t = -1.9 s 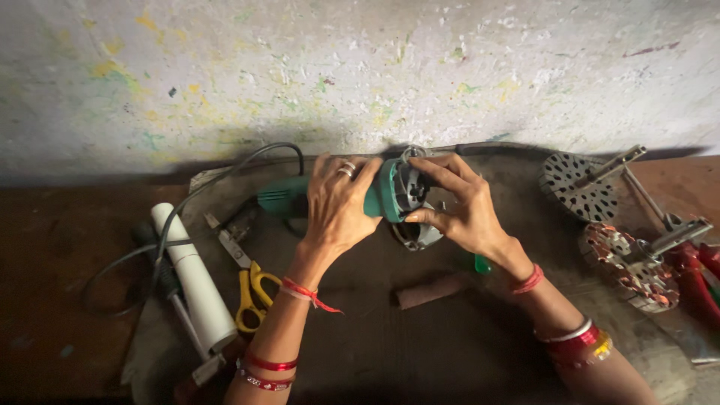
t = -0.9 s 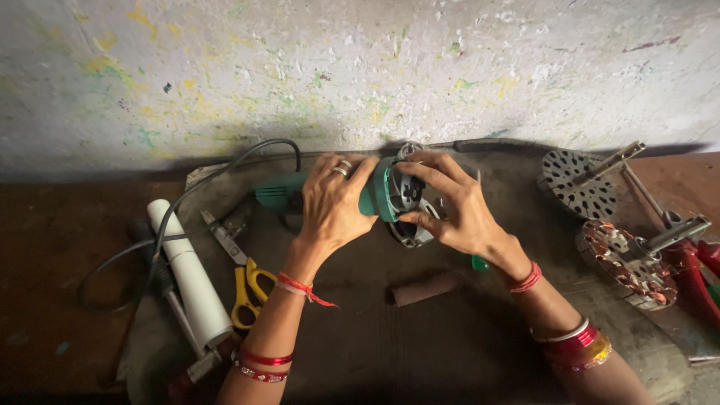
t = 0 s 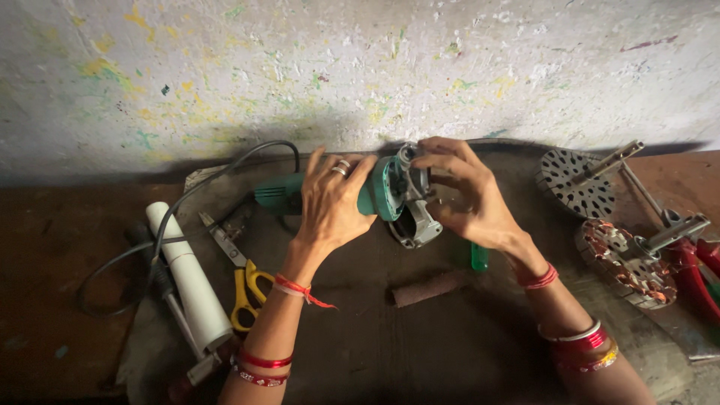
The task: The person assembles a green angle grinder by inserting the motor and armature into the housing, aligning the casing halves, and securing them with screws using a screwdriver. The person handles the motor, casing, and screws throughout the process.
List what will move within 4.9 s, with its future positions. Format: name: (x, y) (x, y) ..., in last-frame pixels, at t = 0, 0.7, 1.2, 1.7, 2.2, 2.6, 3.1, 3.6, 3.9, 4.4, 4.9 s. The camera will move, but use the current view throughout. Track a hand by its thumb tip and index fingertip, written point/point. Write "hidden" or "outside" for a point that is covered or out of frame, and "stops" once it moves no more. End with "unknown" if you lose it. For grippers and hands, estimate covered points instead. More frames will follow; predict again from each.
black plastic baffle ring: (420, 179) (457, 181) (457, 181) (457, 181) (457, 181) (457, 181) (457, 181) (457, 181) (449, 184) (440, 188) (450, 153)
left hand: (373, 210)/(373, 159) (368, 187)/(356, 151) (378, 187)/(355, 159) (369, 187)/(353, 155) (376, 198)/(370, 163) (375, 196)/(364, 160) (382, 195)/(366, 162) (380, 196)/(363, 165) (380, 196)/(366, 160) (375, 209)/(376, 167) (379, 203)/(376, 166)
right hand: (430, 210)/(416, 167) (408, 206)/(414, 163) (383, 226)/(400, 170) (391, 228)/(402, 176) (393, 217)/(405, 163) (403, 212)/(416, 158) (404, 204)/(397, 168) (402, 201)/(396, 181) (429, 178)/(421, 154) (439, 208)/(436, 154) (454, 169)/(467, 130)

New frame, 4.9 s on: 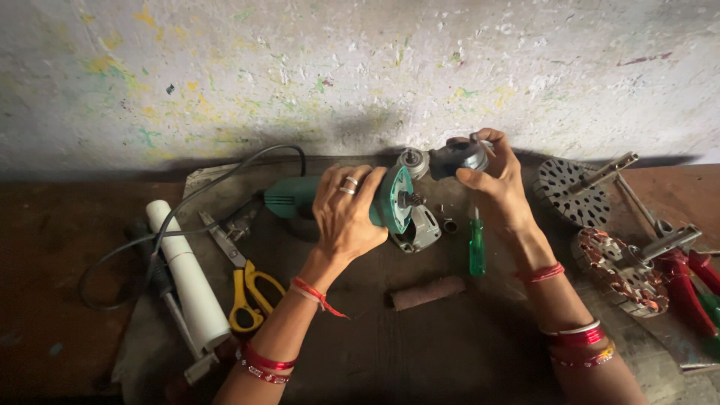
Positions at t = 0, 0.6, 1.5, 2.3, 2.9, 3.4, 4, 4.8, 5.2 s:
black plastic baffle ring: (459, 159) (416, 198) (409, 195) (408, 192) (409, 195) (458, 183) (418, 197) (414, 191) (413, 189)
right hand: (460, 175)/(472, 137) (405, 218)/(434, 181) (394, 234)/(409, 166) (401, 214)/(414, 170) (412, 232)/(412, 160) (457, 216)/(458, 149) (417, 228)/(412, 168) (391, 219)/(413, 162) (390, 211)/(420, 152)

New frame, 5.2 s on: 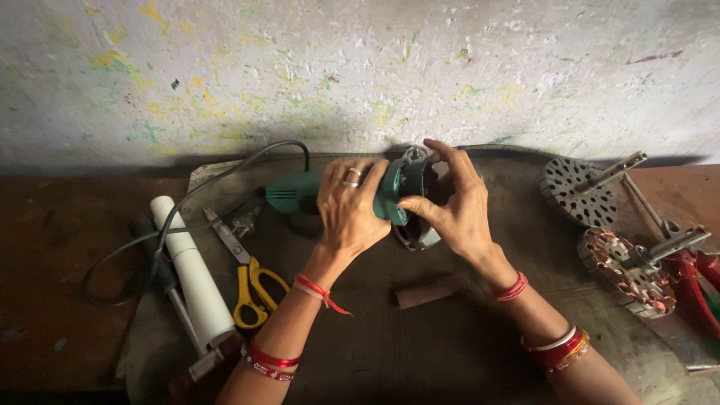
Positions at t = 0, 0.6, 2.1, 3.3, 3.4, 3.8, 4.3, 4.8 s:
right hand: (396, 207)/(426, 147) (413, 234)/(414, 152) (402, 225)/(421, 157) (403, 218)/(417, 158) (404, 217)/(419, 155) (410, 213)/(418, 155) (411, 226)/(415, 158) (413, 230)/(419, 158)

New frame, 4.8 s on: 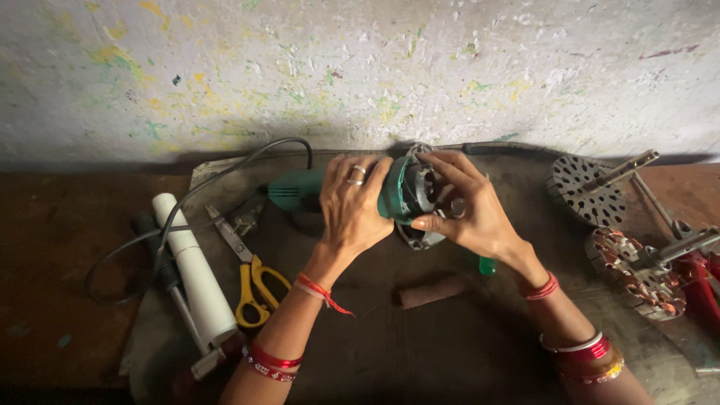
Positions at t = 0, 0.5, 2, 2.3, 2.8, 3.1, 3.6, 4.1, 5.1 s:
black plastic baffle ring: (420, 188) (420, 189) (412, 192) (415, 190) (421, 189) (447, 172) (450, 155) stops
left hand: (391, 199)/(388, 159) (393, 199)/(387, 160) (392, 200)/(385, 161) (390, 199)/(387, 162) (385, 200)/(387, 164) (385, 186)/(367, 157) (384, 182)/(361, 155) (389, 206)/(385, 165) (386, 193)/(375, 157)
right hand: (416, 229)/(422, 156) (415, 228)/(422, 154) (414, 228)/(417, 162) (406, 218)/(422, 161) (420, 223)/(421, 155) (445, 202)/(449, 140) (394, 231)/(411, 169) (410, 211)/(417, 166) (424, 208)/(420, 174)

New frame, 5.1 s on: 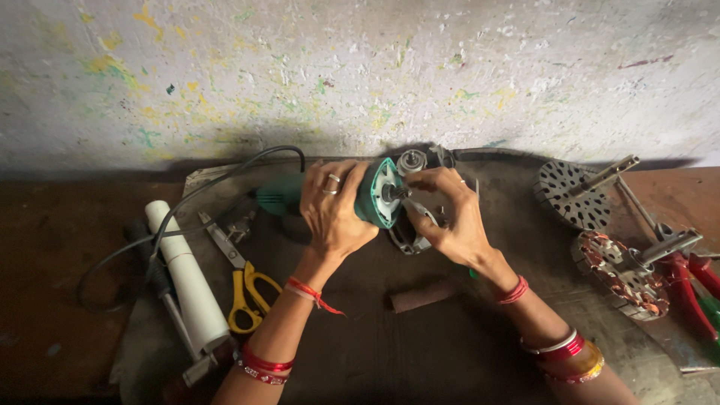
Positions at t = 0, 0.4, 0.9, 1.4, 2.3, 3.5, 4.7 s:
green-handled screwdriver: (477, 230) (477, 230) (477, 230) (488, 220) (449, 207) (434, 215) (480, 230)
right hand: (415, 213)/(411, 180) (413, 213)/(403, 188) (445, 187)/(449, 179) (485, 214)/(487, 209) (445, 205)/(455, 205) (415, 210)/(421, 228) (441, 206)/(439, 169)

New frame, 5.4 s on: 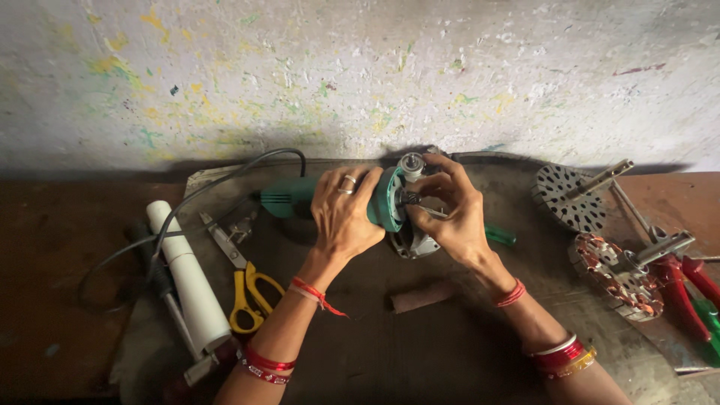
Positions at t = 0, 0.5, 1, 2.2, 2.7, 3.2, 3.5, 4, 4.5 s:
green-handled screwdriver: (484, 230) (484, 230) (484, 230) (484, 230) (499, 222) (506, 218) (555, 187) (459, 250) (451, 258)
silver metal gear housing: (415, 234) (415, 234) (415, 234) (421, 230) (453, 210) (459, 212) stops
left hand: (377, 211)/(379, 172) (375, 211)/(380, 171) (375, 207)/(379, 170) (369, 199)/(365, 163) (369, 214)/(378, 176) (376, 206)/(376, 172) (376, 200)/(371, 167) (377, 193)/(369, 163) (374, 199)/(372, 167)
right hand: (411, 211)/(427, 157) (420, 210)/(438, 148) (480, 196)/(472, 159) (414, 262)/(415, 175) (445, 235)/(459, 152) (515, 231)/(522, 217) (563, 203)/(558, 206) (461, 266)/(457, 236) (439, 266)/(439, 242)

